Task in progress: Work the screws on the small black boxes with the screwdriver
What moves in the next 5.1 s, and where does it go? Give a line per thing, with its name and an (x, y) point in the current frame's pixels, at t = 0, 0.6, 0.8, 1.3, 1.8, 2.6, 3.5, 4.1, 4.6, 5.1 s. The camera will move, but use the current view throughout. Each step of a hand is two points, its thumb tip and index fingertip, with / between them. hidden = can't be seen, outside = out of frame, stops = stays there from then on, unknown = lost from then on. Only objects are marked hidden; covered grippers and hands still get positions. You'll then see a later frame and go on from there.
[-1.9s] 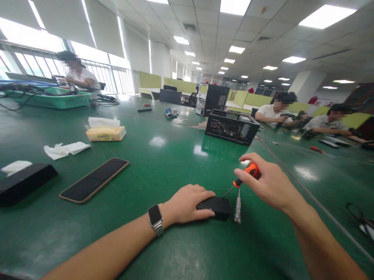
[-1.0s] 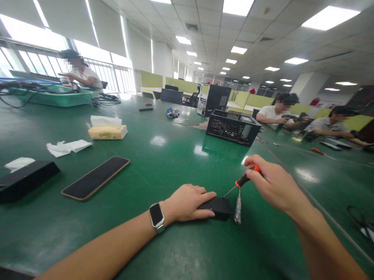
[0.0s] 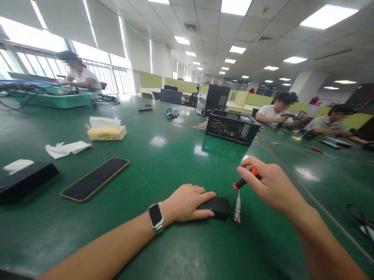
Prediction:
orange and black screwdriver: (241, 182) (240, 179) (241, 182) (239, 183) (232, 182) (241, 181) stops
right hand: (240, 169)/(241, 173) (242, 173)/(239, 166) (241, 171)/(240, 169) (241, 178)/(232, 169) (230, 176)/(231, 174) (246, 178)/(243, 173) (241, 172)/(242, 170) (245, 177)/(242, 169) (242, 170)/(239, 164) (244, 172)/(235, 160)

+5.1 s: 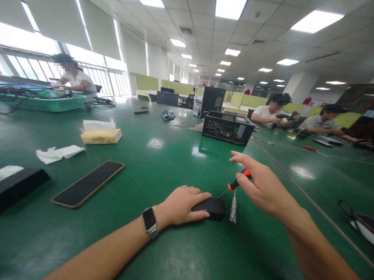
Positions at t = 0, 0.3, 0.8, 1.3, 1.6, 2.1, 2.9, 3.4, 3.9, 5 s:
left hand: (209, 217)/(212, 198) (210, 217)/(213, 198) (209, 217)/(211, 198) (209, 216)/(213, 196) (209, 212)/(210, 195) (205, 214)/(201, 200) (204, 214)/(195, 197) stops
right hand: (237, 173)/(229, 161) (235, 172)/(226, 162) (236, 173)/(226, 162) (235, 173)/(226, 161) (237, 171)/(229, 162) (237, 171)/(240, 173) (236, 171)/(235, 174) (237, 172)/(234, 175) (236, 174)/(233, 171) (238, 173)/(236, 174)

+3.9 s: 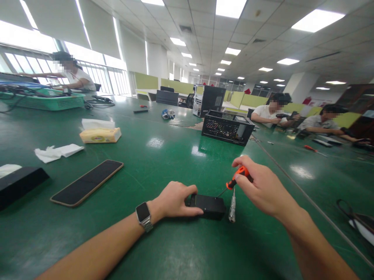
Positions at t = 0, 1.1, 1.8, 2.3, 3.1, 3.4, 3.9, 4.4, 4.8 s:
orange and black screwdriver: (232, 183) (232, 182) (232, 183) (225, 191) (222, 191) (222, 190) (221, 190) (221, 186) (221, 192)
right hand: (235, 173)/(232, 170) (238, 172)/(235, 173) (231, 169)/(235, 170) (232, 177)/(235, 183) (225, 176)/(226, 179) (224, 175)/(224, 173) (219, 177)/(221, 179) (225, 178)/(224, 171) (221, 176)/(223, 180)

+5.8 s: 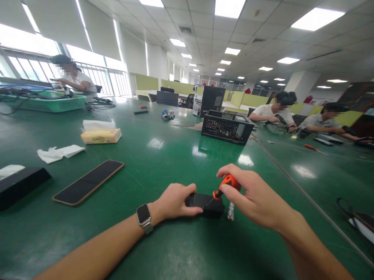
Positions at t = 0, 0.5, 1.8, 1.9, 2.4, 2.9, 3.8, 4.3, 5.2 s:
right hand: (221, 185)/(217, 181) (222, 178)/(224, 182) (227, 177)/(228, 179) (229, 181)/(228, 182) (220, 174)/(223, 174) (231, 176)/(233, 181) (224, 183)/(224, 178) (220, 177)/(225, 177) (220, 174)/(226, 177)

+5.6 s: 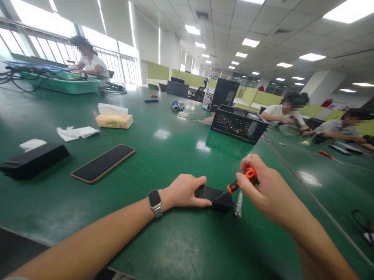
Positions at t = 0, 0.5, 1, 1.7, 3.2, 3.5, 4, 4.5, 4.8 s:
orange and black screwdriver: (234, 186) (235, 187) (235, 188) (236, 188) (229, 182) (228, 179) (224, 185) stops
small black box: (216, 198) (215, 198) (216, 199) (216, 199) (213, 199) (213, 198) (211, 197) (210, 194) (210, 193)
clear-handled tester screwdriver: (239, 202) (239, 202) (239, 202) (239, 202) (239, 202) (239, 202) (239, 202) (240, 203) (254, 192)
left hand: (211, 205)/(202, 189) (211, 206)/(202, 190) (212, 206)/(202, 190) (211, 205)/(203, 190) (211, 205)/(213, 189) (211, 205)/(214, 188) (210, 203)/(210, 189) (209, 198)/(209, 186) (209, 198)/(208, 185)
right hand: (239, 175)/(242, 176) (235, 171)/(242, 178) (239, 176)/(243, 179) (235, 179)/(239, 181) (239, 181)/(235, 179) (238, 179)/(235, 178) (232, 185)/(230, 183) (234, 197)/(245, 205) (252, 185)/(252, 194)

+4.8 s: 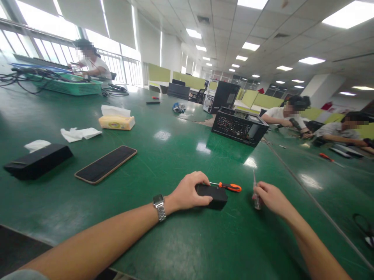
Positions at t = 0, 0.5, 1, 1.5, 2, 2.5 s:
clear-handled tester screwdriver: (256, 194) (247, 194) (243, 199) (240, 201) (237, 201) (234, 200)
left hand: (211, 199)/(210, 187) (212, 200)/(211, 187) (211, 203)/(212, 190) (212, 205)/(213, 192) stops
right hand: (253, 188)/(254, 197) (246, 193)/(245, 200) (241, 197)/(242, 201) (234, 195)/(231, 199) (232, 195)/(227, 193) (236, 193)/(232, 188)

